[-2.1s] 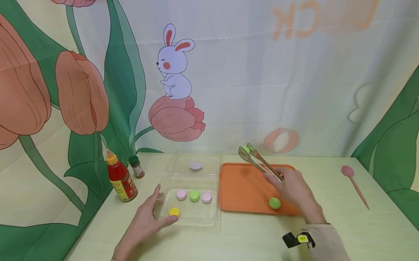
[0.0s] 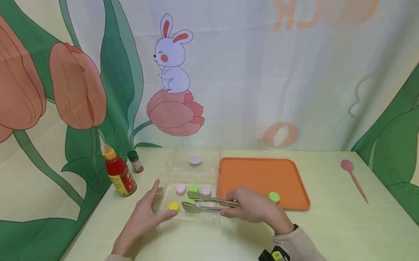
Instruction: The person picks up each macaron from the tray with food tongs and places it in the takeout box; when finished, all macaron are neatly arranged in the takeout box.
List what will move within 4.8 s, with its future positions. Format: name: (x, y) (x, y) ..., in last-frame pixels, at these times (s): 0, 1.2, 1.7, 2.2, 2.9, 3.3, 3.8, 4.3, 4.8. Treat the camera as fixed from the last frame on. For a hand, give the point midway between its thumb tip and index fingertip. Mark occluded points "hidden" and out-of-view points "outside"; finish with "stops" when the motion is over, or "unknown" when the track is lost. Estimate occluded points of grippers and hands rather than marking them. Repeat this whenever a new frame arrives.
metal food tongs: (212, 204) (220, 184) (249, 159) (272, 153) (289, 179) (289, 200) (292, 203) (303, 204) (304, 203)
right hand: (225, 207) (234, 192) (259, 172) (280, 168) (292, 186) (292, 206) (296, 210) (307, 209) (307, 211)

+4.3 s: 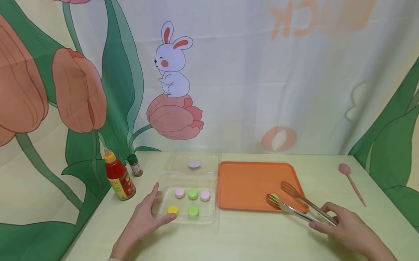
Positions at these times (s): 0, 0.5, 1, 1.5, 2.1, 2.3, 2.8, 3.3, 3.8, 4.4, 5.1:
metal food tongs: (302, 207) (303, 206) (302, 209) (294, 204) (251, 200) (237, 197) (217, 201) (209, 204) (211, 203) (220, 185) (308, 163)
green macaron: (274, 199) (279, 195) (280, 194) (270, 187) (230, 189) (216, 190) (204, 204) (199, 206) (200, 208) (201, 212) (201, 212)
right hand: (305, 212) (306, 214) (304, 216) (299, 213) (267, 207) (256, 202) (238, 197) (229, 200) (228, 201) (238, 189) (303, 169)

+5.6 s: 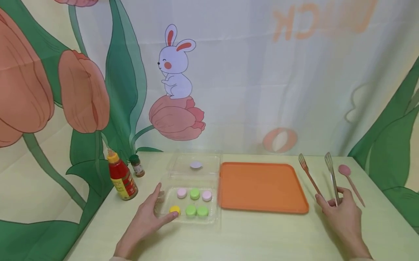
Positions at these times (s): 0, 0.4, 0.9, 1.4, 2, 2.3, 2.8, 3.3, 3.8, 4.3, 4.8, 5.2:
clear plastic takeout box: (192, 193) (192, 193) (192, 193) (192, 193) (192, 193) (192, 193) (192, 192) (192, 190) (192, 187) (190, 195) (187, 198) (187, 200)
right hand: (316, 187) (316, 192) (317, 190) (295, 165) (236, 157) (223, 162) (219, 170) (218, 170) (218, 171) stops

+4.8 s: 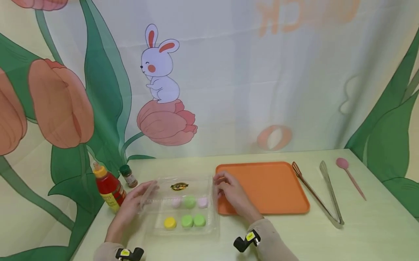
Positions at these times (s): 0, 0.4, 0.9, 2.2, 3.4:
left hand: (158, 180) (158, 186) (158, 186) (151, 208) (152, 210)
right hand: (215, 179) (213, 178) (214, 194) (212, 204) (212, 205)

